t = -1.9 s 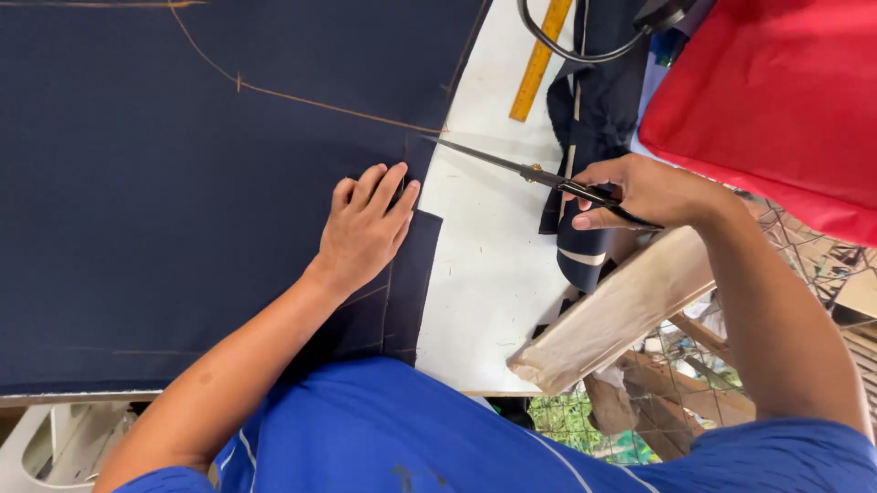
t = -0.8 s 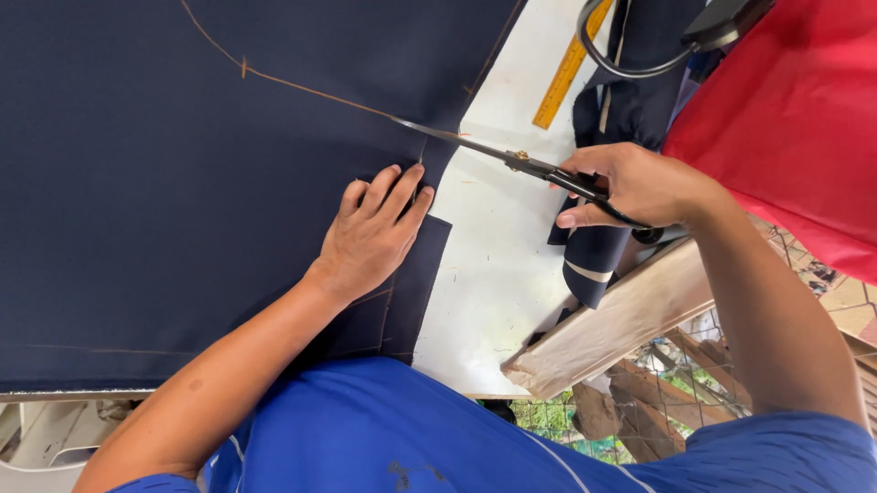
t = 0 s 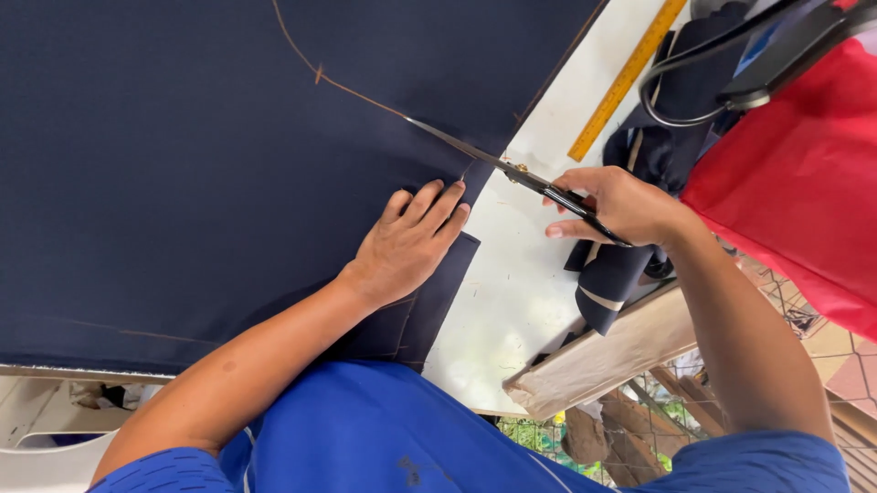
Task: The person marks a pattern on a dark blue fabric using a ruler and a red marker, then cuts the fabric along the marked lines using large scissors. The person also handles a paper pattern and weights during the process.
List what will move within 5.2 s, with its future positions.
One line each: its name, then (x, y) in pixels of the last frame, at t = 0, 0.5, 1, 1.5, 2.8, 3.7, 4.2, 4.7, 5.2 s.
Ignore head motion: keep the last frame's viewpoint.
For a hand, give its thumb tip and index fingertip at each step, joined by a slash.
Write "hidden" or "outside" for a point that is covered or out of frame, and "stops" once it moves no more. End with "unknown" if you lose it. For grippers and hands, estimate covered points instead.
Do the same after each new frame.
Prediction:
large black-handled tailor's scissors: (514, 173) (487, 161) (465, 150) (444, 149) (345, 160) (320, 146) (356, 143) (379, 136) (406, 95)
large dark blue marked fabric: (267, 171) (267, 171) (267, 171) (241, 161) (158, 129) (103, 119) (106, 153) (85, 165) (68, 56)
left hand: (449, 223)/(464, 210) (448, 222)/(462, 209) (445, 234)/(456, 213) (306, 157)/(319, 141) (295, 154)/(304, 140) (283, 159)/(296, 144) (359, 352)/(365, 339) (369, 358)/(381, 344) (258, 166)/(267, 133)
right hand: (542, 226)/(552, 209) (512, 217)/(521, 197) (495, 201)/(503, 185) (474, 207)/(478, 191) (341, 233)/(353, 234) (310, 216)/(323, 224) (360, 203)/(384, 223) (386, 188)/(425, 213) (435, 170)/(449, 147)

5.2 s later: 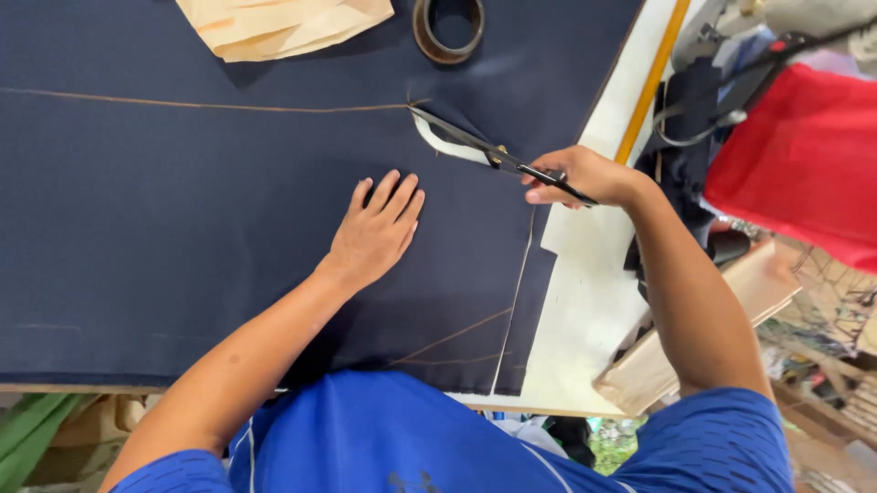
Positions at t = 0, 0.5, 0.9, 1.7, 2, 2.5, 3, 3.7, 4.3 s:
large black-handled tailor's scissors: (500, 156) (491, 117) (495, 118) (491, 112) (493, 113) (495, 112) (496, 110) (466, 110) (430, 107)
right hand: (530, 199)/(532, 185) (529, 158)/(519, 139) (544, 153)/(527, 132) (541, 136)/(517, 129) (544, 143)/(523, 126) (550, 139)/(525, 124) (548, 140)/(533, 125) (511, 139)/(493, 118) (474, 139)/(465, 120)

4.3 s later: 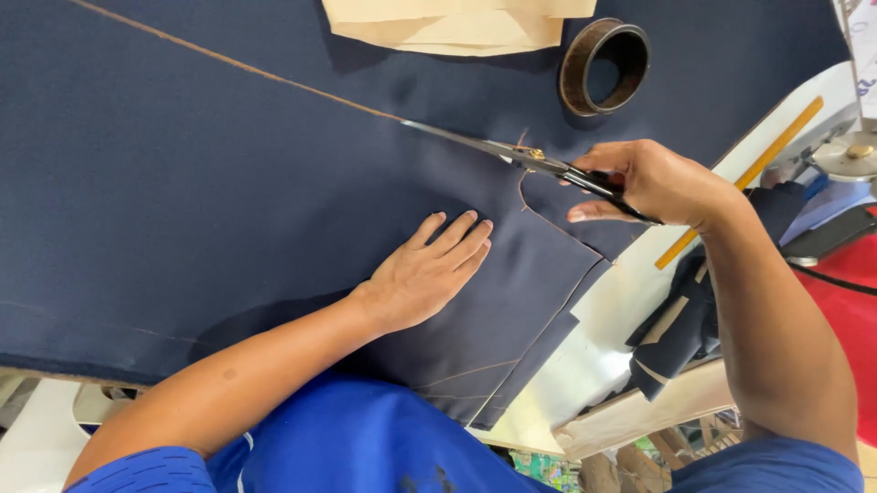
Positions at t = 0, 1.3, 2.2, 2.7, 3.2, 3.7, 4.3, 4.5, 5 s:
large black-handled tailor's scissors: (532, 160) (462, 141) (450, 146) (422, 128) (381, 105) (311, 73) (160, 8) (170, 9) outside
left hand: (456, 263)/(486, 244) (461, 269)/(480, 255) (353, 241)/(370, 194) (351, 238)/(370, 189) (351, 240)/(368, 192) (349, 247)/(368, 198) (356, 248)/(379, 202) (357, 251)/(376, 203) (357, 254)/(370, 207)
right hand: (572, 221)/(561, 186) (510, 219)/(505, 170) (488, 224)/(487, 178) (459, 196)/(467, 170) (421, 172)/(430, 147) (344, 152)/(360, 127) (185, 105)/(240, 83) (218, 99)/(242, 84) (132, 61)/(162, 46)

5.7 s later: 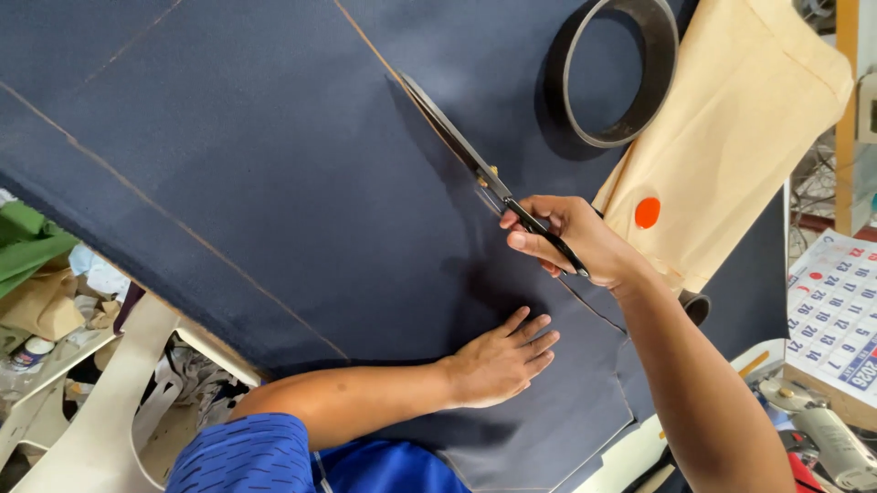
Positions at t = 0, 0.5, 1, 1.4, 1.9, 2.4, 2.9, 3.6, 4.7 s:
large black-handled tailor's scissors: (489, 178) (468, 145) (448, 120) (426, 99) (409, 72) (429, 104) (540, 477) outside outside
left hand: (526, 381)/(547, 355) (532, 377)/(551, 354) (535, 378)/(553, 353) (534, 379)/(554, 352) (535, 378)/(555, 353) (530, 379)/(552, 352) (510, 368)/(532, 342) outside outside
right hand: (506, 240)/(507, 232) (483, 208)/(489, 210) (462, 186)/(479, 197) (440, 163)/(469, 178) (427, 138)/(458, 159) (447, 176)/(468, 190) outside outside outside

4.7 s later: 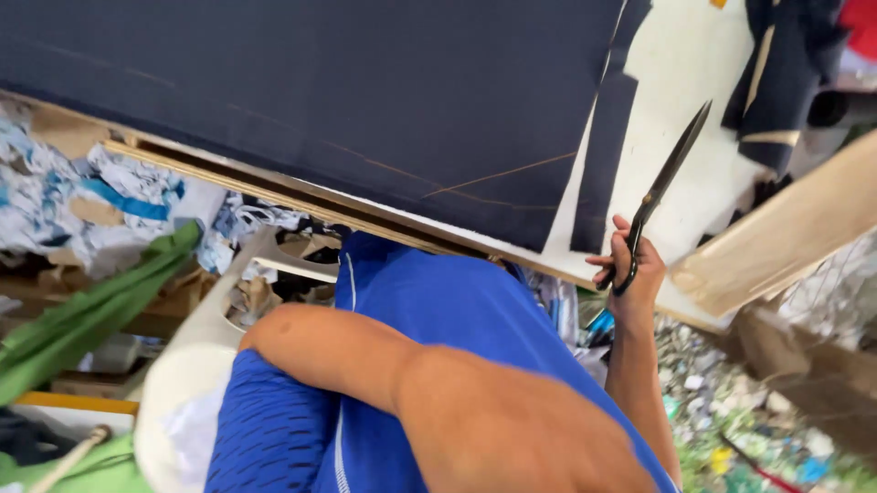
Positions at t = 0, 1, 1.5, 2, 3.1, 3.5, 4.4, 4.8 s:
large black-handled tailor's scissors: (651, 200) (616, 223) (603, 213) (604, 213) (575, 224) (561, 223) (525, 218) (506, 212)
large dark blue marked fabric: (343, 96) (450, 151) (469, 159) (475, 155) (478, 136) (481, 127) (479, 116) (469, 108)
left hand: (572, 483)/(630, 473) (503, 242)/(505, 233) (505, 241)/(509, 234) (505, 240)/(509, 232) (509, 243)/(512, 237) (508, 244)/(511, 238) (505, 245)/(506, 246) (506, 248)/(504, 252)
right hand: (616, 234)/(617, 235) (653, 254)/(643, 236) (647, 240)/(633, 219) (647, 239)/(636, 220) (607, 259)/(604, 242) (591, 259)/(587, 241) (551, 253)/(553, 245) (534, 249)/(536, 239)

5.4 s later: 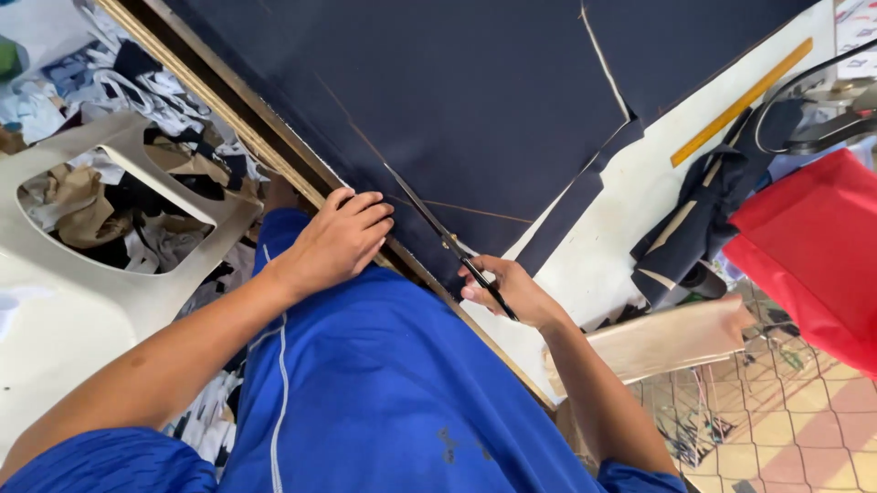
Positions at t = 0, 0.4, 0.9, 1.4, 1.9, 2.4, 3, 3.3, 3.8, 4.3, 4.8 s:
large black-handled tailor's scissors: (451, 241) (437, 228) (416, 200) (394, 176) (363, 138) (320, 76) (459, 217) (502, 214) (520, 200) (364, 156) (363, 132)
large dark blue marked fabric: (473, 110) (467, 88) (460, 73) (443, 39) (432, 17) outside outside (392, 21) (424, 8) outside outside
left hand: (386, 240)/(389, 226) (382, 238)/(383, 229) (380, 237)/(381, 232) (332, 184)/(336, 165) (325, 186)/(327, 173) (319, 187)/(325, 170) (308, 179)/(314, 167) (320, 200)/(331, 181) (289, 125)/(294, 88) (232, 74)/(240, 45) (234, 75)/(240, 50)
right hand: (460, 292)/(461, 278) (443, 278)/(446, 268) (420, 250)/(425, 239) (401, 227)/(407, 221) (370, 188)/(378, 188) (327, 131)/(339, 139) (437, 252)/(463, 228) (474, 247)/(501, 234) (500, 245)/(524, 230) (366, 224)/(380, 198) (362, 184)/(376, 177)

